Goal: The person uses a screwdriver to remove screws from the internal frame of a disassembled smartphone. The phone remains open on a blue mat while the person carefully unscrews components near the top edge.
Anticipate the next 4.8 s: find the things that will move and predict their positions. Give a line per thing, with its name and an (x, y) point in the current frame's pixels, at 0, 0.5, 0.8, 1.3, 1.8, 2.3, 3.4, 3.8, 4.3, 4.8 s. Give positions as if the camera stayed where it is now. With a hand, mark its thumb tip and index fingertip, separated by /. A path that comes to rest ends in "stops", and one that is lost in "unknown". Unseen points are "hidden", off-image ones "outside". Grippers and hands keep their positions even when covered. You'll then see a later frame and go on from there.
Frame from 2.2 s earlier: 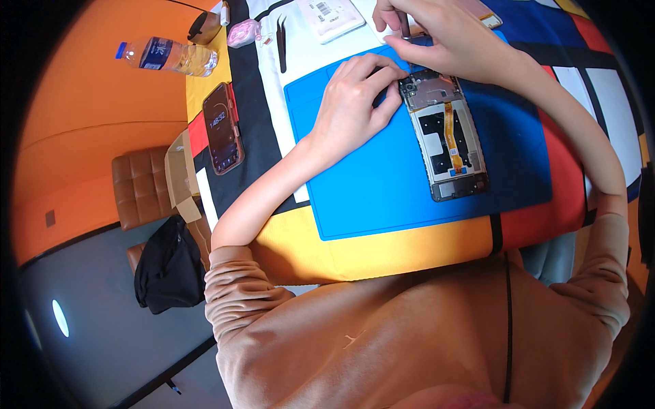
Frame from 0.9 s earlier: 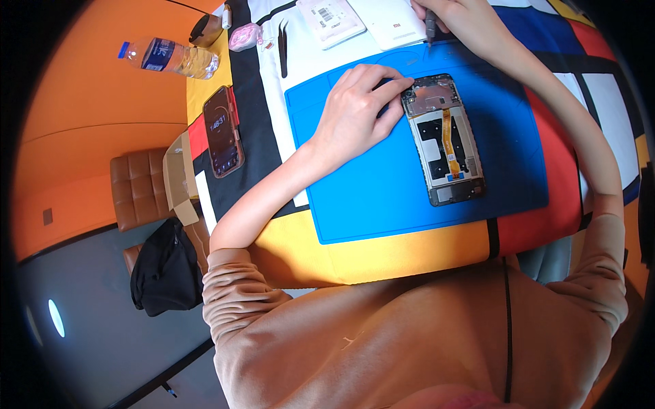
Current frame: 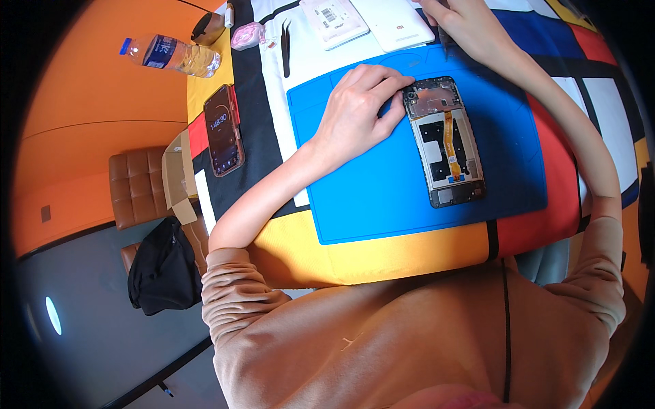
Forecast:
gray precision screwdriver: (443, 26) (427, 32) (421, 37) (415, 44) (417, 48) (433, 45) (430, 50) (432, 49) (432, 50) (440, 47)
left hand: (400, 95)/(408, 83) (407, 96)/(401, 80) (408, 98)/(403, 86) (407, 97)/(401, 91) (402, 89)/(393, 85) (403, 91)/(393, 86) (405, 96)/(392, 89) (406, 95)/(397, 88) (404, 95)/(397, 89) (397, 86)/(397, 83)
right hand: outside (409, 7)/(404, 10) (401, 19)/(395, 21) (400, 23)/(393, 25) (400, 37)/(399, 18) (411, 38)/(417, 5) (408, 46)/(413, 20) (410, 42)/(414, 16) (410, 40)/(414, 16) (420, 32)/(418, 13)

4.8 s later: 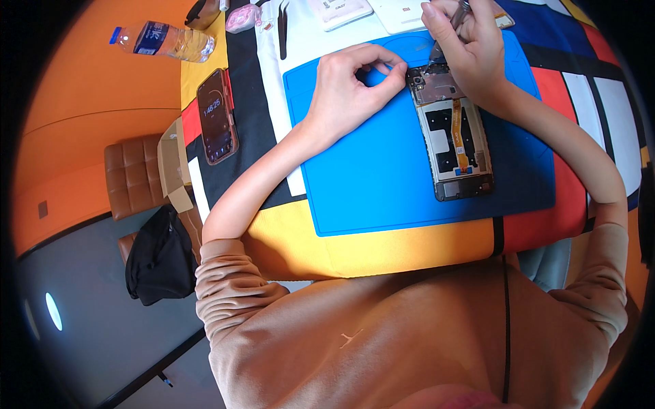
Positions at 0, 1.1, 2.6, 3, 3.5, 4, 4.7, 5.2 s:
gray precision screwdriver: (449, 31) (446, 37) (422, 20) (420, 22) (421, 22) (420, 21) (422, 42) (422, 31)
left hand: (402, 69)/(401, 67) (399, 68)/(398, 69) (407, 88)/(417, 82) stops
right hand: (428, 14)/outside (425, 29)/(430, 26) (405, 31)/(408, 15) (406, 31)/(405, 10) (415, 33)/(414, 15) (418, 33)/(416, 18) (412, 44)/(383, 3) (410, 40)/(403, 15)

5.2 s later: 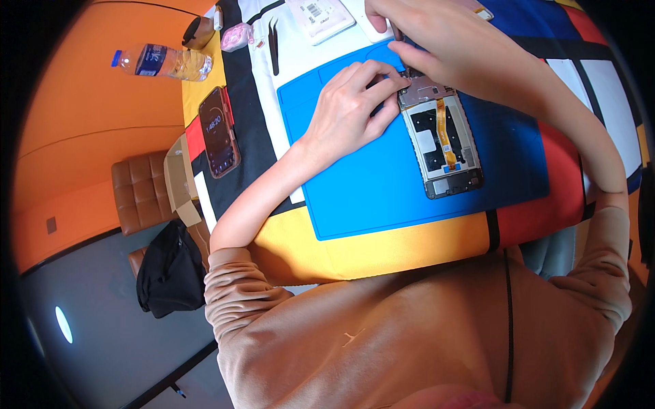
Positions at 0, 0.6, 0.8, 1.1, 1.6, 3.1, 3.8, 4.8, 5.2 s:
gray precision screwdriver: (398, 37) (400, 30) (406, 25) (429, 11) (431, 18) (395, 21) (405, 40) stops
left hand: (395, 96)/(400, 87) (394, 94)/(402, 85) (390, 93)/(401, 84) (395, 94)/(403, 86) (390, 91)/(403, 81) (390, 76)/(387, 71) (362, 53)/(381, 52) (366, 61)/(381, 55) (370, 68)/(383, 63)
right hand: (387, 48)/(379, 23) (404, 36)/(399, 26) (395, 8)/(387, 3) outside outside outside/(379, 2) (394, 31)/(386, 14) (395, 39)/(392, 24) (393, 38)/(391, 23)

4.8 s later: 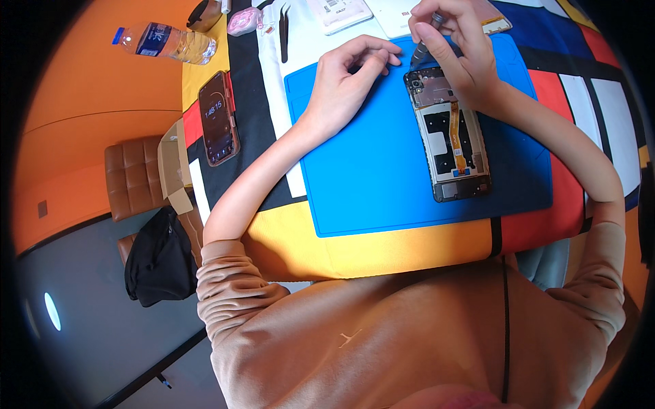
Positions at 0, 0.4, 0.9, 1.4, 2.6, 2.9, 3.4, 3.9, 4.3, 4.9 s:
gray precision screwdriver: (426, 41) (425, 41) (428, 41) (429, 44) (427, 44) (426, 45) (424, 38) (419, 33) (411, 32) (406, 34)
left hand: (384, 55)/(400, 51) (387, 63)/(401, 59) (386, 63)/(402, 60) (389, 65)/(404, 59) (387, 63)/(402, 58) (386, 65)/(403, 59) (390, 62)/(406, 61) stops
right hand: (418, 36)/(417, 20) (416, 35)/(415, 19) (418, 35)/(418, 19) (416, 43)/(421, 27) (419, 45)/(414, 31) (417, 46)/(412, 31) (412, 49)/(401, 23) (407, 44)/(396, 11) (397, 47)/(386, 18) (404, 55)/(399, 30)

